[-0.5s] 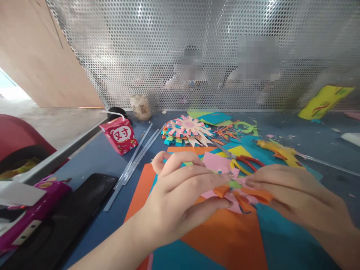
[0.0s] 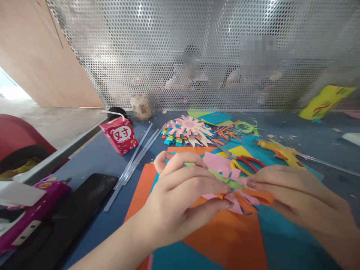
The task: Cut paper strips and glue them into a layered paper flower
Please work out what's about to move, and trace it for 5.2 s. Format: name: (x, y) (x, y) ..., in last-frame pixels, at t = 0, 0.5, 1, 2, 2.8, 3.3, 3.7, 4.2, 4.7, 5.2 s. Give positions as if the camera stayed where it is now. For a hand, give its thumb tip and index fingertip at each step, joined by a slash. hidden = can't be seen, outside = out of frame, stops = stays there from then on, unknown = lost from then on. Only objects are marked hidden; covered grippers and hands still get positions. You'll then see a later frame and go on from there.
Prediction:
layered paper flower with blue center and green tails: (238, 195) (237, 194) (228, 182) (220, 184) (220, 183) (224, 180) (224, 182) stops
left hand: (228, 199)/(228, 190) (229, 202)/(228, 193) (212, 173)/(209, 168) (208, 165)/(204, 165) (204, 160)/(202, 161) (207, 173)/(208, 162) (220, 184)/(213, 165) (219, 184)/(214, 166) (198, 160)/(197, 156) (206, 167)/(204, 156)

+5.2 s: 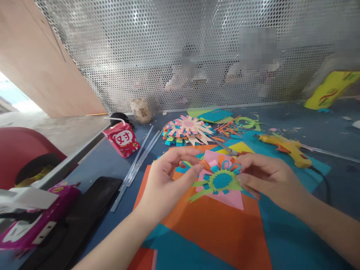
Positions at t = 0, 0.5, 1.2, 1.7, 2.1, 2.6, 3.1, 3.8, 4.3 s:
layered paper flower with blue center and green tails: (222, 180) (220, 179) (217, 175) (216, 173) (216, 178) (220, 193) (223, 188) (228, 160) (219, 187)
left hand: (202, 165)/(200, 155) (202, 163)/(203, 163) (198, 159)/(200, 159) (193, 157)/(192, 152) (191, 155)/(190, 150) (195, 163)/(199, 157) (207, 169)/(212, 169) (186, 150)/(184, 146) (181, 149)/(178, 144)
right hand: (234, 176)/(241, 179) (233, 174)/(240, 177) (227, 169)/(237, 174) (227, 168)/(235, 173) (225, 169)/(231, 175) (225, 176)/(228, 183) (227, 171)/(230, 179) (237, 150)/(237, 157) (230, 201)/(222, 192)

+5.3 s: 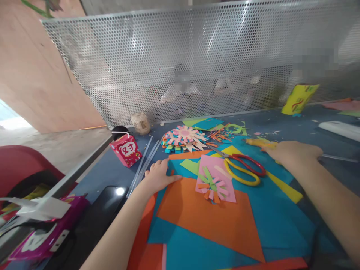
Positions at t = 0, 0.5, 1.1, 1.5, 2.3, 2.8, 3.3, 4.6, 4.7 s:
yellow hot glue gun: (264, 145) (264, 145) (264, 118) (231, 136) (225, 145) (226, 147) (225, 147) (222, 156) (222, 156)
orange paper strip: hidden hidden (175, 162) (181, 169) (180, 168) (189, 164) (186, 161) (186, 170) (186, 170)
left hand: (180, 174)/(171, 160) (166, 164)/(168, 155) (175, 159)/(180, 160) (181, 161)/(187, 160) (179, 158)/(189, 156) (187, 161)/(191, 159) (186, 161)/(184, 167) (187, 161)/(180, 170) (186, 161)/(178, 170)
right hand: (260, 144)/(273, 152) (261, 142)/(271, 143) (260, 127)/(267, 134) (230, 151)/(242, 142) (228, 159)/(238, 147) (230, 161)/(240, 149) (228, 162)/(238, 150) (230, 164)/(235, 155) (229, 164)/(235, 156)

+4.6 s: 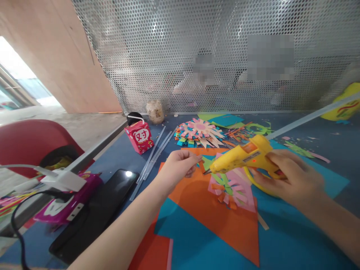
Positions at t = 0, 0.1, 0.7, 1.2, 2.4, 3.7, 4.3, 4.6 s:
yellow hot glue gun: (247, 157) (248, 157) (250, 156) (247, 159) (250, 154) hidden (303, 156) (303, 156)

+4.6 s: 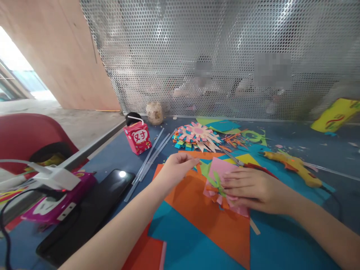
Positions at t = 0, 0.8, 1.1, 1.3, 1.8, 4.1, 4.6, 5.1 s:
layered paper flower with blue center and green tails: (222, 193) (238, 170) (233, 171) (234, 174) (235, 199) hidden hidden (232, 185)
orange paper strip: (199, 169) (197, 166) (197, 167) (198, 167) (203, 169) hidden hidden (246, 182)
left hand: (201, 158)/(193, 167) (200, 157)/(191, 166) (200, 157)/(191, 166) (200, 157)/(190, 166) (205, 158)/(199, 166) (256, 192)/(276, 198) (269, 215)/(284, 219) (243, 193)/(247, 183)
right hand: (236, 202)/(221, 194) (243, 159)/(242, 167) (235, 176)/(232, 166) (235, 177)/(232, 168) (237, 199)/(226, 191) unknown

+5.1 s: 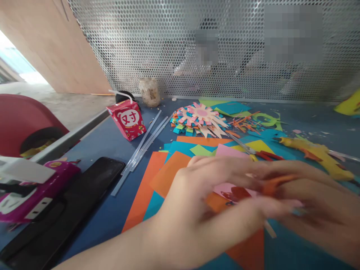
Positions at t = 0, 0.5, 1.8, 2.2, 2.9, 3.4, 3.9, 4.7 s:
layered paper flower with blue center and green tails: (264, 197) (250, 200) (240, 186) (253, 188) (249, 189) (247, 187) (242, 186) (242, 183)
orange paper strip: (277, 184) (242, 161) (249, 206) (232, 222) (225, 229) (231, 214) (219, 214) (215, 207)
left hand: (280, 207)/(289, 191) (244, 172)/(244, 163) (226, 156)/(231, 150) (253, 197)/(240, 171) (253, 202)/(239, 171) (241, 185)/(232, 164) (237, 186)/(230, 168) (230, 182)/(228, 169)
right hand: (266, 210)/(267, 205) (254, 203)/(254, 194) (257, 196)/(253, 196) (277, 211)/(259, 211) (276, 214)/(259, 213) (266, 201)/(249, 195) (250, 184)/(245, 176) (269, 162)/(263, 151)

